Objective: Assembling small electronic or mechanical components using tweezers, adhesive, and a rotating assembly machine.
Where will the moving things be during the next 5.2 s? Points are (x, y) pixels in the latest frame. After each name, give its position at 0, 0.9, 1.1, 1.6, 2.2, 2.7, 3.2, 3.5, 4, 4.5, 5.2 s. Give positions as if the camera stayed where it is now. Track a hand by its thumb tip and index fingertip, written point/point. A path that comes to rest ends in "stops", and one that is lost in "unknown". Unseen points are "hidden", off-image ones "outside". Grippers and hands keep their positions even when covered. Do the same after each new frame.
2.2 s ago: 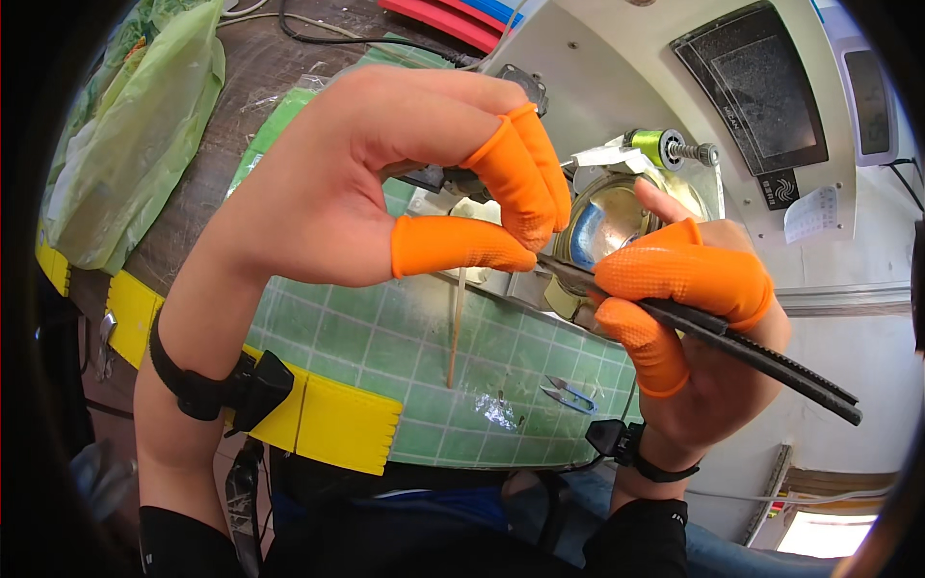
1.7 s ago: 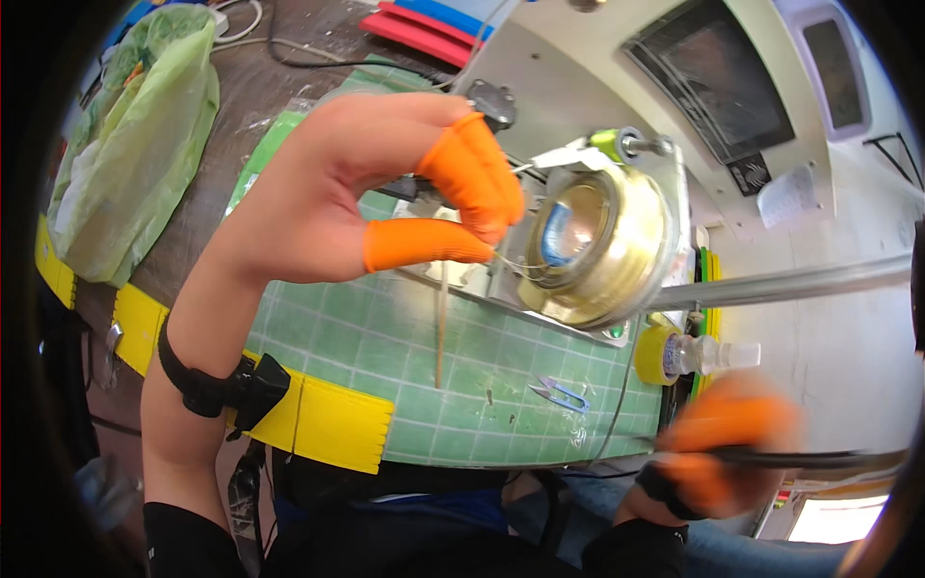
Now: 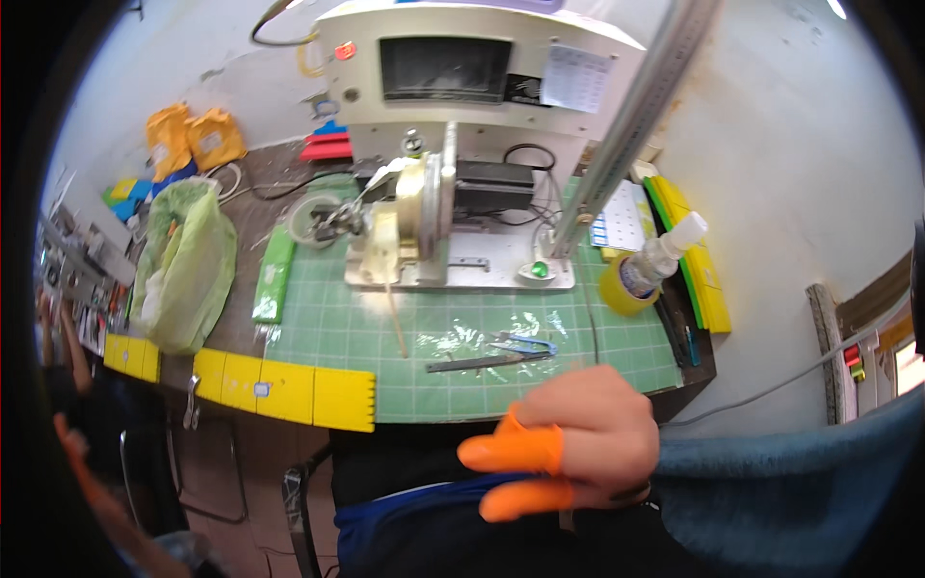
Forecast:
thin clear line with small green-tipped piece: hidden (460, 464) (457, 465) (453, 449) (448, 456) (449, 455) (444, 456) (406, 430) (361, 376) hidden hidden
left hand: (102, 441)/(100, 430) (437, 477)/(430, 450) (436, 473)/(432, 453) (428, 451)/(425, 442) (408, 467)/(402, 457) (414, 462)/(411, 455) (411, 457)/(408, 449) (379, 413)/(366, 390) (325, 367)/(325, 346) (171, 323)/(192, 307) unknown
right hand: (492, 513)/(480, 456) (472, 493)/(471, 441) (462, 476)/(458, 435) (452, 479)/(467, 408) (496, 501)/(523, 395) (485, 464)/(515, 397) (499, 438)/(509, 411) (485, 463)/(481, 442) (485, 475)/(490, 450) (464, 509)/(472, 480) outside/(542, 544)

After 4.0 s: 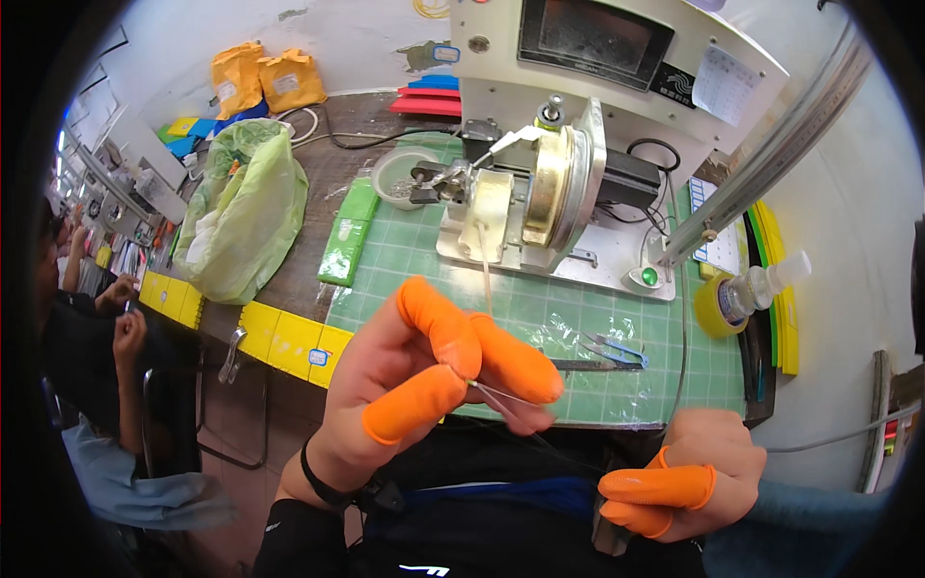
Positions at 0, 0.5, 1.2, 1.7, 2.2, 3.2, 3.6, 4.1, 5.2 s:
left hand: (452, 380)/(451, 352) (225, 294)/(258, 276) unknown
right hand: (588, 502)/(611, 482) (564, 538)/(586, 512) outside outside/(630, 561) (608, 528)/(613, 515) (647, 493)/(654, 478) (647, 483)/(654, 469) (644, 480)/(650, 465) (642, 470)/(648, 452)

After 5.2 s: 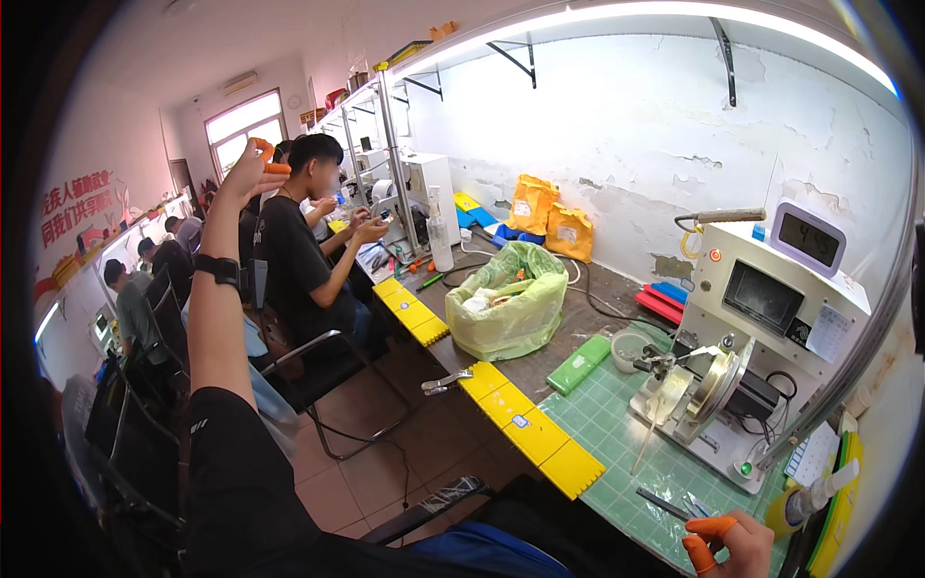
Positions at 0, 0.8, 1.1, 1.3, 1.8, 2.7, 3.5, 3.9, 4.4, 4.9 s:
left hand: (264, 151)/(272, 146) (222, 159)/(218, 160) (214, 157)/(211, 160) (214, 151)/(209, 152) (239, 150)/(242, 138) (637, 513)/(640, 494) stops
right hand: (693, 538)/(701, 528) (694, 533)/(700, 525) (692, 530)/(696, 521) (692, 527)/(697, 519) (693, 534)/(699, 527) (648, 529)/(680, 488) (668, 518)/(693, 496) (666, 507)/(689, 492) (664, 495)/(687, 481) (662, 538)/(687, 495)

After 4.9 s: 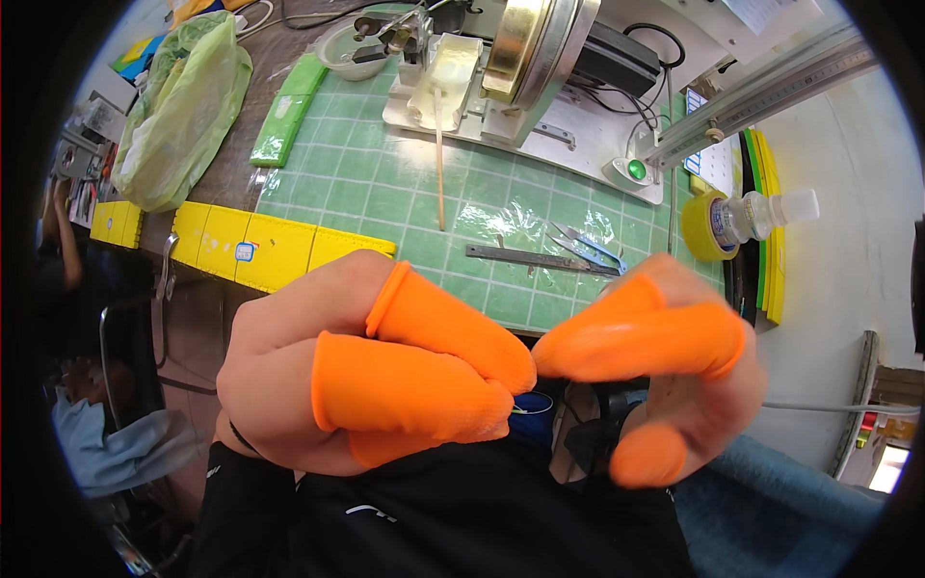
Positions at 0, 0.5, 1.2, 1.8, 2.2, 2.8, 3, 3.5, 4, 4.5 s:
blue thread snips: (590, 250) (590, 250) (590, 250) (590, 250) (590, 250) (576, 245) (567, 243) (561, 537) (442, 457) (452, 455)
thin clear line with small green-tipped piece: (520, 412) (515, 386) (469, 418) (504, 410) (492, 414) (483, 416) (493, 408) (417, 397) (425, 390) (463, 401)
left hand: (486, 421)/(470, 410) (498, 411)/(465, 390) (457, 469)/(403, 369) (482, 425)/(438, 393) (482, 435)/(440, 397) (465, 441)/(428, 399) (462, 424)/(445, 406) (424, 424)/(388, 413) (412, 416)/(362, 404) (449, 422)/(409, 407)
right hand: (566, 486)/(587, 350) (523, 455)/(543, 399) (520, 383)/(521, 360) (542, 459)/(535, 428) (582, 270)/(591, 246) (592, 263)/(595, 239) (583, 259)/(582, 238) (551, 505)/(552, 501) (460, 506)/(412, 442) (503, 479)/(439, 411)

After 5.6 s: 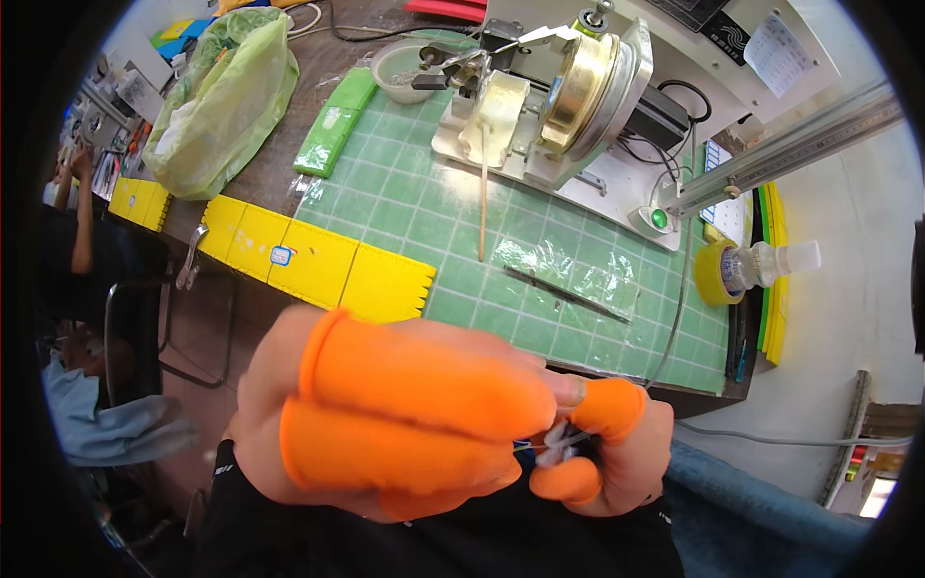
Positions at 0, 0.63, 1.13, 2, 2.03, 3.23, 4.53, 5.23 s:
blue thread snips: (556, 445) (562, 463) (547, 466) (538, 460) (538, 459) (556, 471) (688, 423) (624, 276)
thin clear line with small green-tipped piece: (523, 447) (533, 468) (523, 478) (527, 472) (527, 472) (543, 472) (551, 450) (526, 451)
left hand: (543, 455)/(515, 416) (489, 471)/(464, 429) (502, 485)/(475, 411) (502, 468)/(474, 444) (503, 467)/(475, 443) (509, 480)/(470, 466) (494, 468)/(518, 446) (482, 488)/(487, 456)
right hand: (488, 493)/(509, 408) (500, 502)/(521, 409) (492, 486)/(523, 407) (494, 477)/(537, 396) (494, 477)/(536, 395) (516, 502)/(541, 424) (537, 471)/(568, 424) (610, 298)/(625, 275)

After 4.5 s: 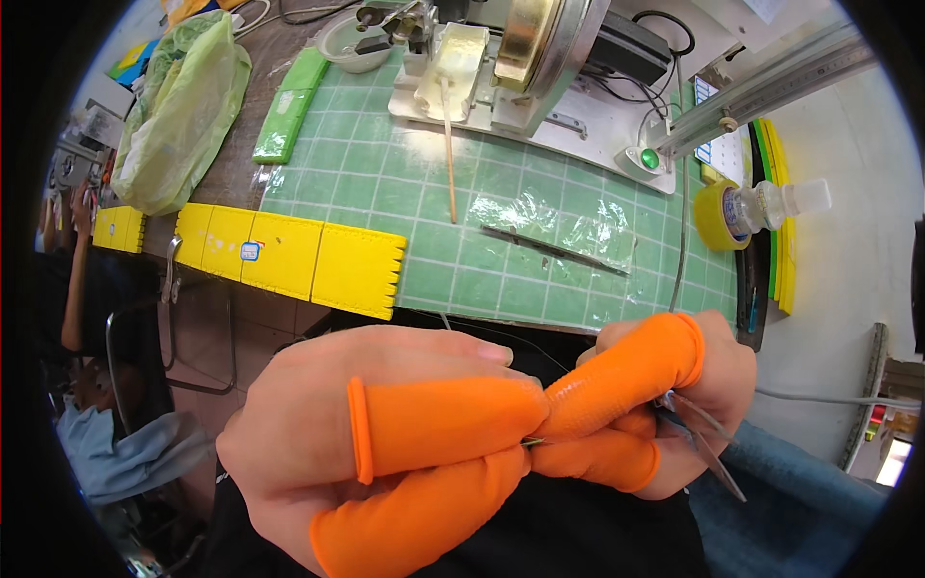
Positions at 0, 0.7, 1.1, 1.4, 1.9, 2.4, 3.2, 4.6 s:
black craft knife: (554, 250) (554, 250) (554, 236) (809, 330) (798, 268) (822, 289) (449, 537) (409, 530)
blue thread snips: (694, 433) (616, 227) (624, 228) stops
thin clear line with small green-tipped piece: (533, 442) (496, 450) (496, 446) (508, 438) (484, 439) (502, 454) (491, 510) (477, 525)
left hand: (474, 463)/(488, 443) (454, 490)/(442, 462) (455, 504)/(433, 453) (456, 487)/(435, 440) (443, 443)/(435, 442) (448, 493)/(440, 456) (408, 500)/(419, 467) (445, 541)/(448, 503)
right hand: (519, 467)/(551, 411) (605, 252)/(619, 225) (613, 279)/(602, 252) (786, 343)/(813, 299) (875, 316)/(836, 276) (869, 437)/(844, 366) (509, 545)/(530, 568) (500, 502)/(504, 535)

